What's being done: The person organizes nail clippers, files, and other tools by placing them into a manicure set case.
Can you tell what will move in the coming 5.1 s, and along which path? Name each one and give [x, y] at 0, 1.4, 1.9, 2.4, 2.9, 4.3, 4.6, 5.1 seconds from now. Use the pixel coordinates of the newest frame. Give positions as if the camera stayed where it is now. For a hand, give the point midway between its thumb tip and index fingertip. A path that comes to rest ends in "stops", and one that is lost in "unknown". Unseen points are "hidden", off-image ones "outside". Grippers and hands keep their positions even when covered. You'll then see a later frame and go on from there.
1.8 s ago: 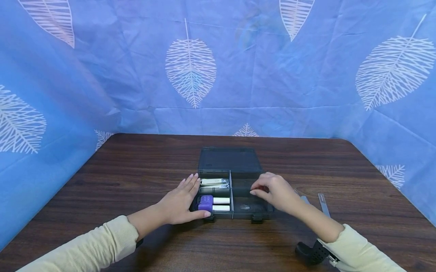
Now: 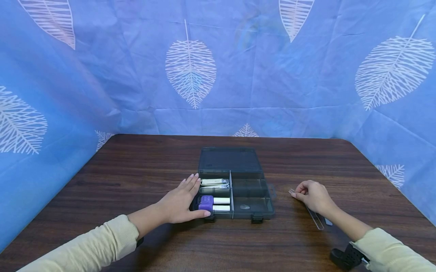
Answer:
clear artificial nail tip: [292, 192] [285, 191] [263, 198] [255, 205] stops
right hand: [300, 195] [292, 193] [271, 199] [260, 205] [262, 200] [323, 221] stops

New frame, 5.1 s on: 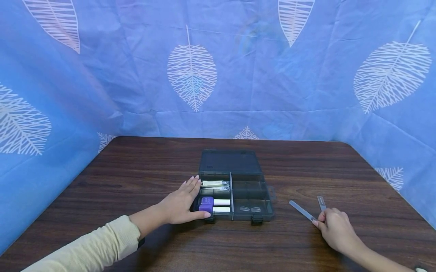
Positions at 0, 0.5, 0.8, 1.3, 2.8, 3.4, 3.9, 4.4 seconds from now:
translucent glass nail file: [305, 213] [302, 206] [300, 200] [288, 186] [246, 183] stops
right hand: [321, 223] [320, 216] [318, 209] [305, 194] [260, 184] [259, 185] [262, 178] [286, 185]

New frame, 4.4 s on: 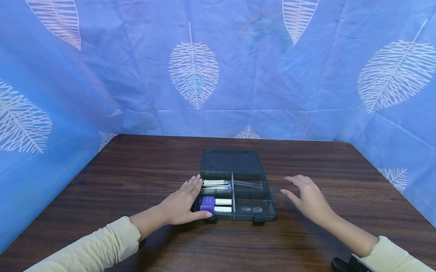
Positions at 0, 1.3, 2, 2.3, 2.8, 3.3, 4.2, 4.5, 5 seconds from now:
translucent glass nail file: hidden [326, 211] [322, 212] [319, 209] [313, 200] [290, 186] [258, 179] [250, 181] [247, 183]
right hand: [288, 185] [337, 222] [340, 222] [338, 218] [331, 210] [307, 196] [275, 182] [266, 183] [262, 188]

